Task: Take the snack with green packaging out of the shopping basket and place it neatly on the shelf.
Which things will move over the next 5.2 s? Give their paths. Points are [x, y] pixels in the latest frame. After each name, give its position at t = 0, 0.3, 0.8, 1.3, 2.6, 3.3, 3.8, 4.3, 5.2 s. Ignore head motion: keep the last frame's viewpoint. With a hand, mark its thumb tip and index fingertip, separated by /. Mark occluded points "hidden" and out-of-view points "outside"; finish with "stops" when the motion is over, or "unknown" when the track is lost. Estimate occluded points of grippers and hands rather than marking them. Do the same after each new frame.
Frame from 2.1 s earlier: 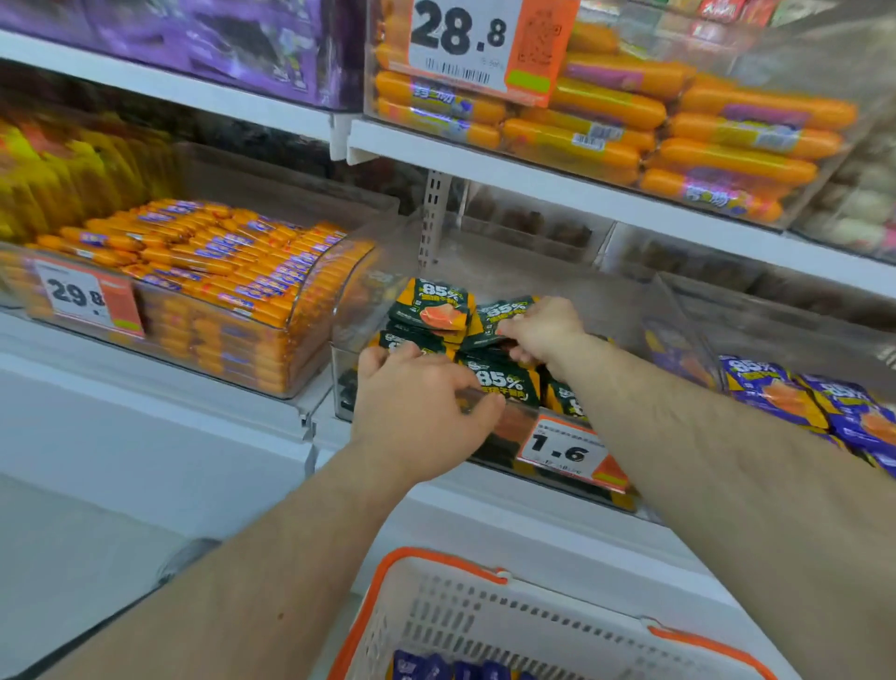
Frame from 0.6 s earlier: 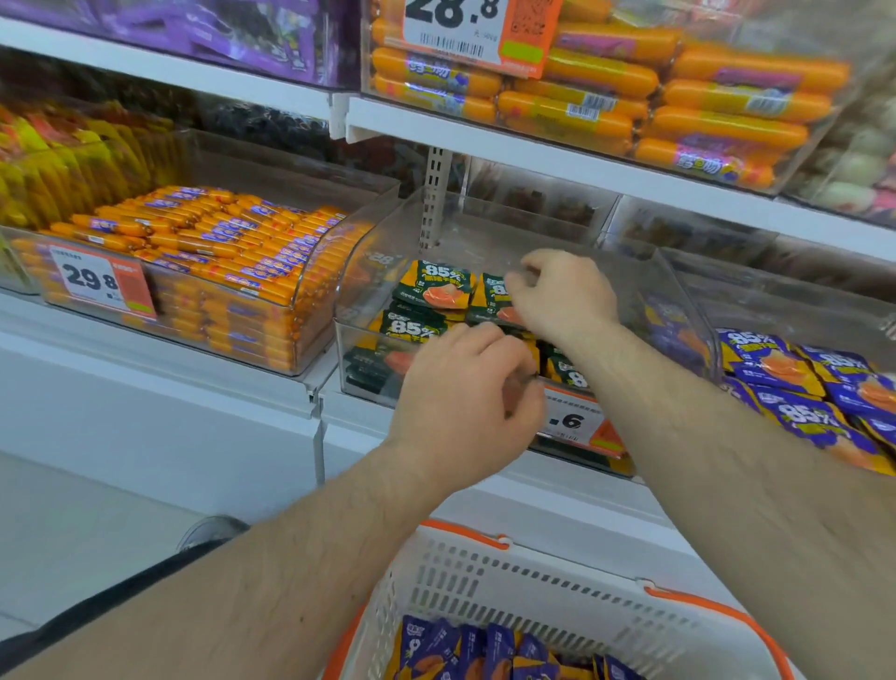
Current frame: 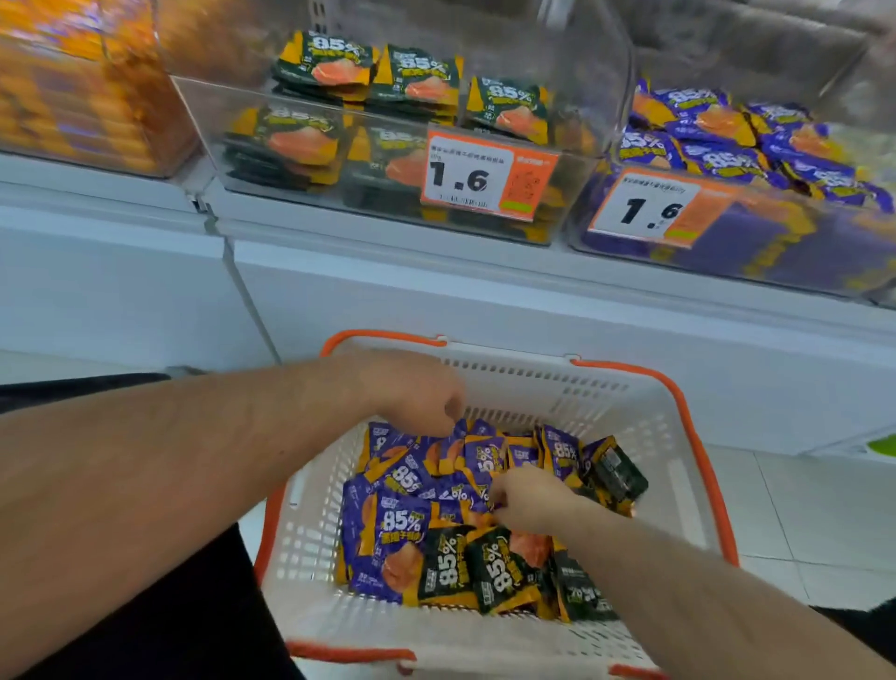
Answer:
green snack packet: [507, 564] [506, 568] [469, 423] [437, 235] [505, 86] [488, 76] [497, 79] [508, 98] [508, 98]
green snack packet: hidden [569, 498] [569, 498] [569, 498] [569, 498] [569, 498] [569, 498] [569, 498] [561, 521]
left hand: [449, 419]/[443, 426] [447, 409]/[447, 417] [434, 347]/[423, 324] [402, 196]/[402, 187] [403, 82]/[402, 89] [396, 91]/[385, 141] [405, 89]/[411, 110] [477, 367]/[499, 346] [479, 407]/[493, 387]
right hand: [501, 508]/[498, 513] [518, 543]/[492, 524] [483, 409]/[472, 404] [456, 238]/[483, 202] [478, 109]/[489, 133] [490, 93]/[497, 106] [501, 96]/[510, 108] [523, 257]/[521, 277] [561, 468]/[551, 468]

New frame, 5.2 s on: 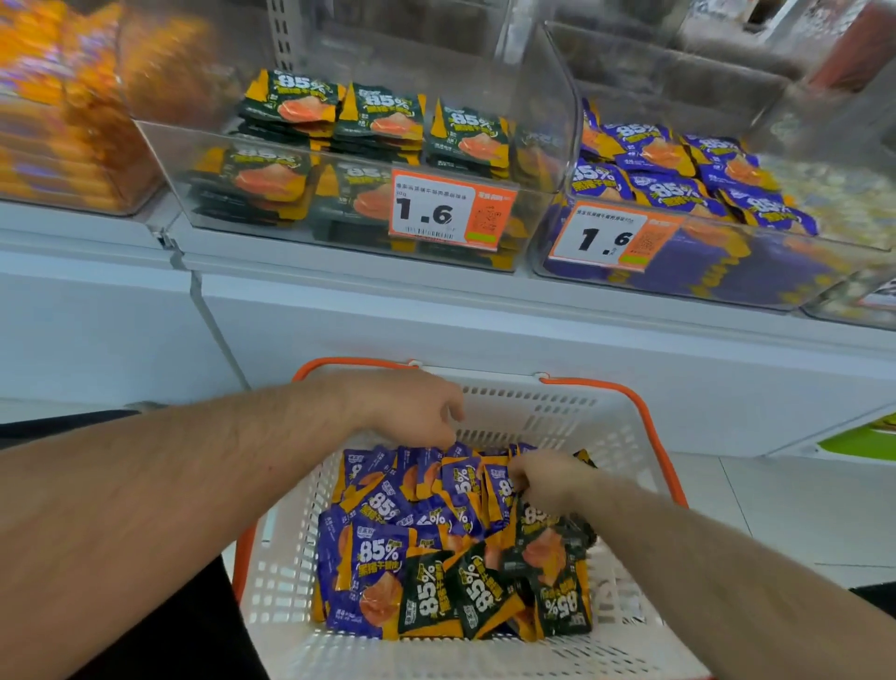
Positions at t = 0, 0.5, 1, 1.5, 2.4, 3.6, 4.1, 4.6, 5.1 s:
green snack packet: [539, 540] [423, 370] [359, 108] [264, 148] [261, 156] stops
green snack packet: [484, 589] [484, 589] [484, 589] [484, 589] [484, 589] [483, 503] [411, 320] [394, 72] [360, 169]
left hand: [454, 432]/[468, 411] [422, 325]/[401, 323] [258, 120]/[273, 123] [215, 188]/[239, 138] [392, 334]/[422, 327] [409, 406]/[429, 394] [389, 285]/[397, 271] [285, 186]/[267, 95] [313, 218]/[285, 117]
right hand: [538, 486]/[528, 487] [452, 292]/[462, 284] [422, 124]/[414, 96] [267, 144]/[283, 110] [407, 221]/[397, 235] [489, 494]/[487, 492] [447, 318]/[461, 306] [440, 84]/[443, 65] [391, 168]/[384, 158]

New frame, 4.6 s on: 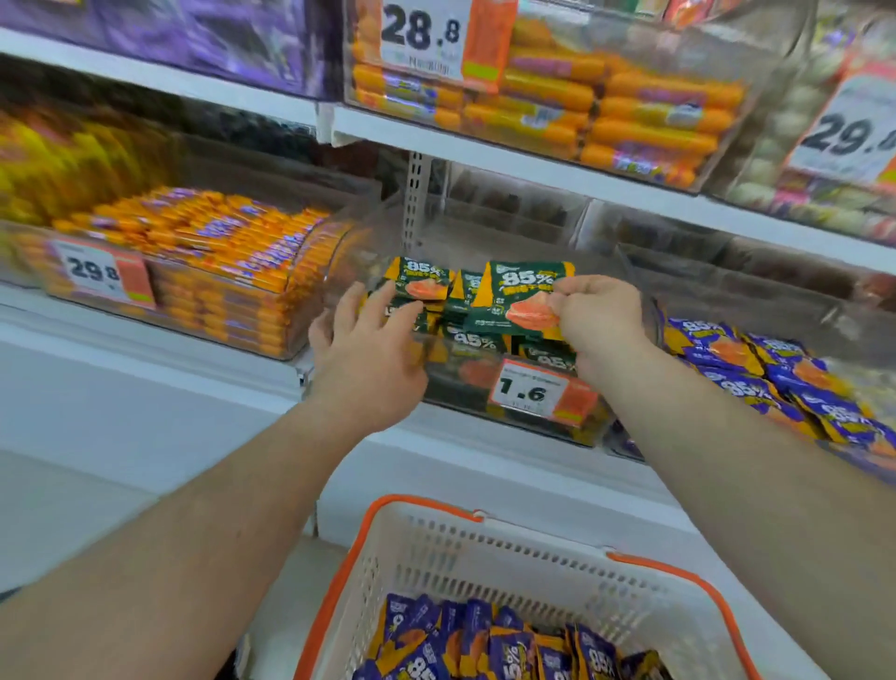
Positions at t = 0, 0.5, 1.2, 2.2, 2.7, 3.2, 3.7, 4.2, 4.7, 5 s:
green snack packet: [521, 299] [470, 345] stops
green snack packet: hidden hidden hidden outside [496, 559] [514, 404] [547, 352] stops
left hand: [418, 359]/[418, 296] [431, 383]/[425, 309] [446, 390]/[443, 355] [500, 585]/[495, 585] [467, 541]/[446, 520] [495, 397]/[500, 405] [491, 377]/[486, 323] [487, 381]/[488, 327] [515, 409]/[525, 374] [549, 522]/[559, 519]
right hand: [544, 295]/[549, 284] [492, 343]/[484, 332] [508, 291]/[489, 305] outside [516, 552]/[512, 555] [463, 465]/[516, 385] [525, 329]/[566, 297] [534, 356]/[535, 364] [560, 329]/[550, 333] [578, 455]/[568, 455]

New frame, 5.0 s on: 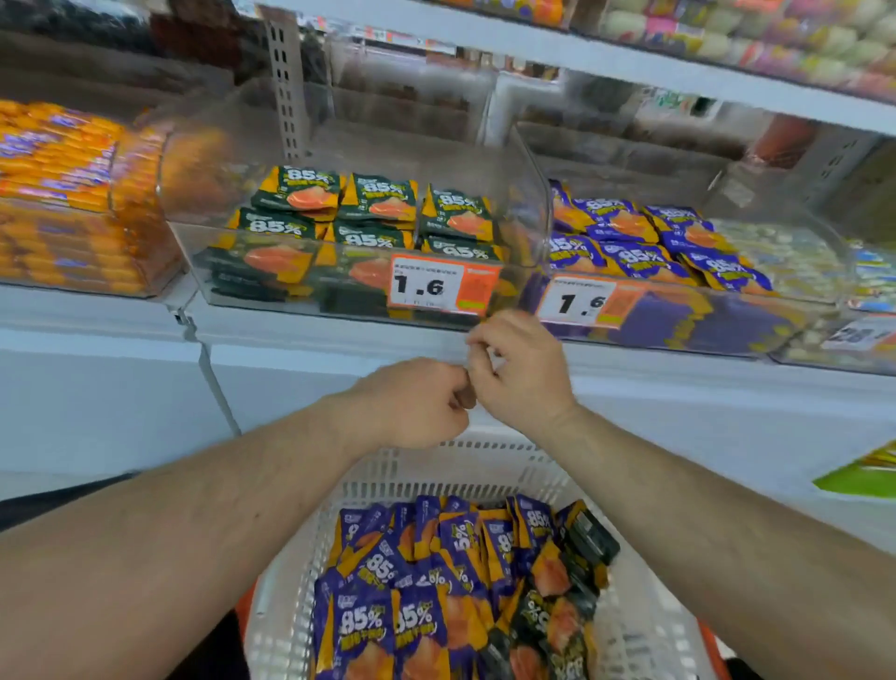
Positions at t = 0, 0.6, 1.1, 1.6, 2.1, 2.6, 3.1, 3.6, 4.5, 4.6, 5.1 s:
green snack packet: [549, 620] [546, 614] [488, 521] [376, 369] [327, 140] [279, 170] [288, 177] [297, 179] stops
green snack packet: hidden [572, 625] [572, 625] hidden hidden hidden hidden hidden [541, 630] [542, 640] [542, 650]
left hand: [460, 407]/[472, 404] [490, 478]/[496, 478] [431, 442]/[435, 434] [356, 336]/[350, 332] [265, 209]/[272, 239] [262, 216]/[270, 253] [268, 208]/[282, 238] [437, 312]/[429, 297] [468, 488]/[486, 450] [470, 487]/[488, 447] [463, 495]/[478, 453]
right hand: [480, 339]/[473, 342] [560, 644]/[565, 623] [502, 487]/[496, 487] [430, 391]/[425, 355] [384, 175]/[381, 145] [283, 182]/[317, 199] [262, 197]/[319, 185] [437, 230]/[426, 240] [533, 597]/[557, 529] [539, 604]/[549, 547] [527, 619]/[533, 584]

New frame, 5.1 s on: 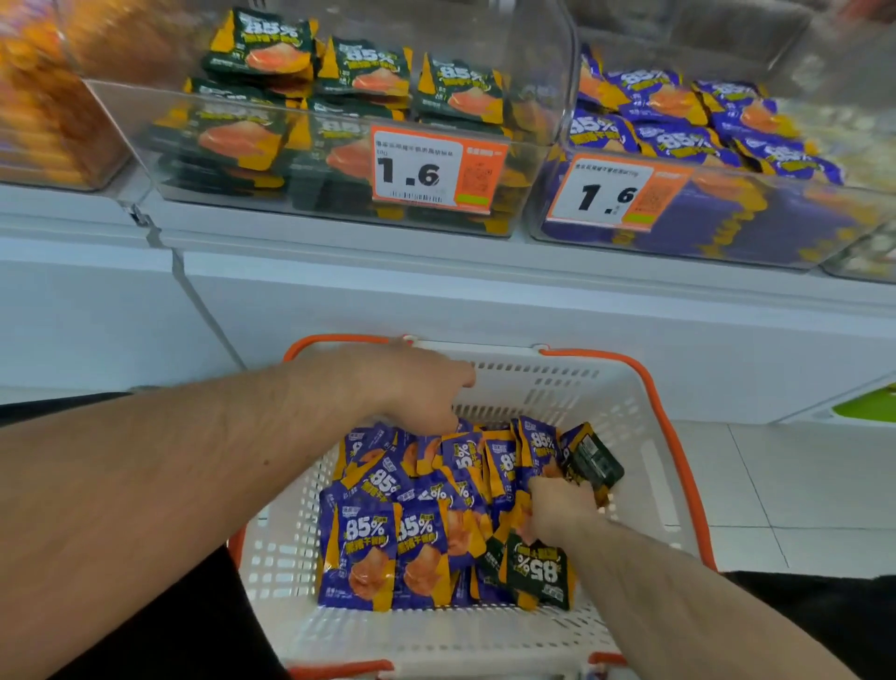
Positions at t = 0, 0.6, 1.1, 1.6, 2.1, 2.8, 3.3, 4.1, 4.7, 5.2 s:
green snack packet: [539, 558] [437, 323] [370, 164] [353, 28] [350, 67] [363, 67] stops
green snack packet: [491, 564] [491, 564] [491, 564] [491, 564] [491, 564] [491, 564] [491, 564] [544, 531] [463, 332] [367, 33]
left hand: [462, 416]/[480, 374] [407, 300]/[405, 302] [292, 46]/[284, 22] [347, 108]/[336, 120] [343, 122]/[331, 131] [384, 131]/[388, 112] [497, 427]/[516, 410] [467, 410]/[490, 389] [468, 325]/[459, 330] [405, 118]/[413, 150]
right hand: [526, 530]/[533, 500] [473, 322]/[480, 300] [428, 214]/[403, 148] [383, 42]/[376, 14] [339, 100]/[376, 76] [355, 16]/[365, 1] [534, 365]/[539, 385] [543, 497]/[543, 489] [490, 308]/[488, 285] [473, 201]/[429, 156]

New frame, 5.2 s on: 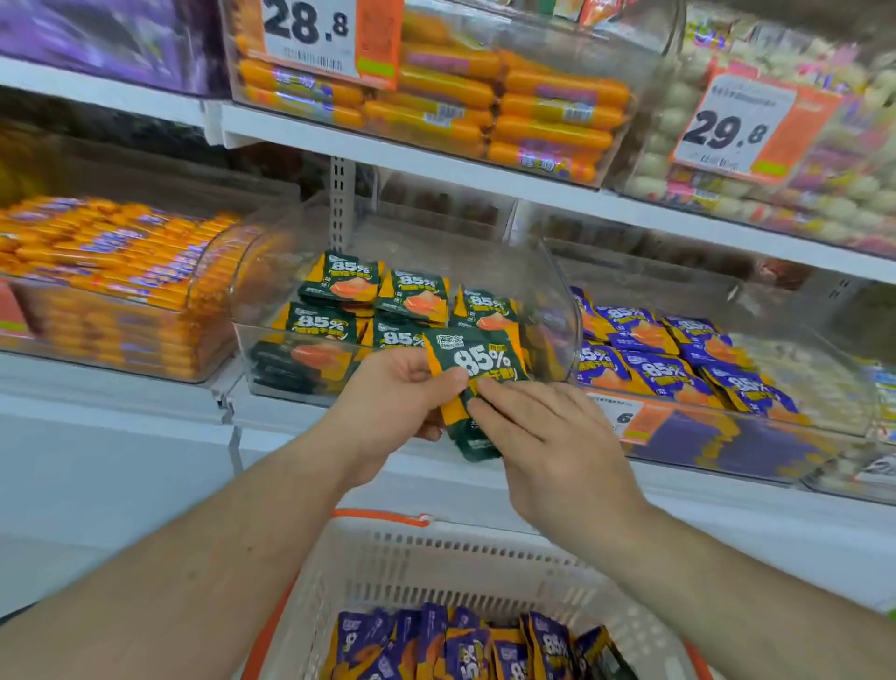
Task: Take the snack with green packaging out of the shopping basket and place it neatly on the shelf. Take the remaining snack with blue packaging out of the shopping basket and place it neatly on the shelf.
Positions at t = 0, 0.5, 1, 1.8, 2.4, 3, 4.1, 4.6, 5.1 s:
green snack packet: [477, 386] [476, 308] [481, 306] [490, 310] stops
green snack packet: [602, 656] [602, 656] [602, 656] [602, 656] outside [574, 650] [434, 509] [325, 290] [311, 323]
left hand: [462, 367]/[464, 385] [430, 339]/[423, 370] [435, 337]/[423, 365] [521, 549]/[531, 521] [521, 606]/[523, 599] [500, 586]/[509, 552] [372, 501]/[386, 518] [302, 391]/[260, 298] [307, 386]/[257, 294]
right hand: [511, 433]/[477, 395] [503, 308]/[493, 302] [486, 323]/[488, 337] [574, 536]/[569, 547] [590, 678]/[599, 667] [573, 617]/[578, 615] [456, 506]/[461, 461] [349, 297]/[359, 260] [305, 344]/[327, 320]

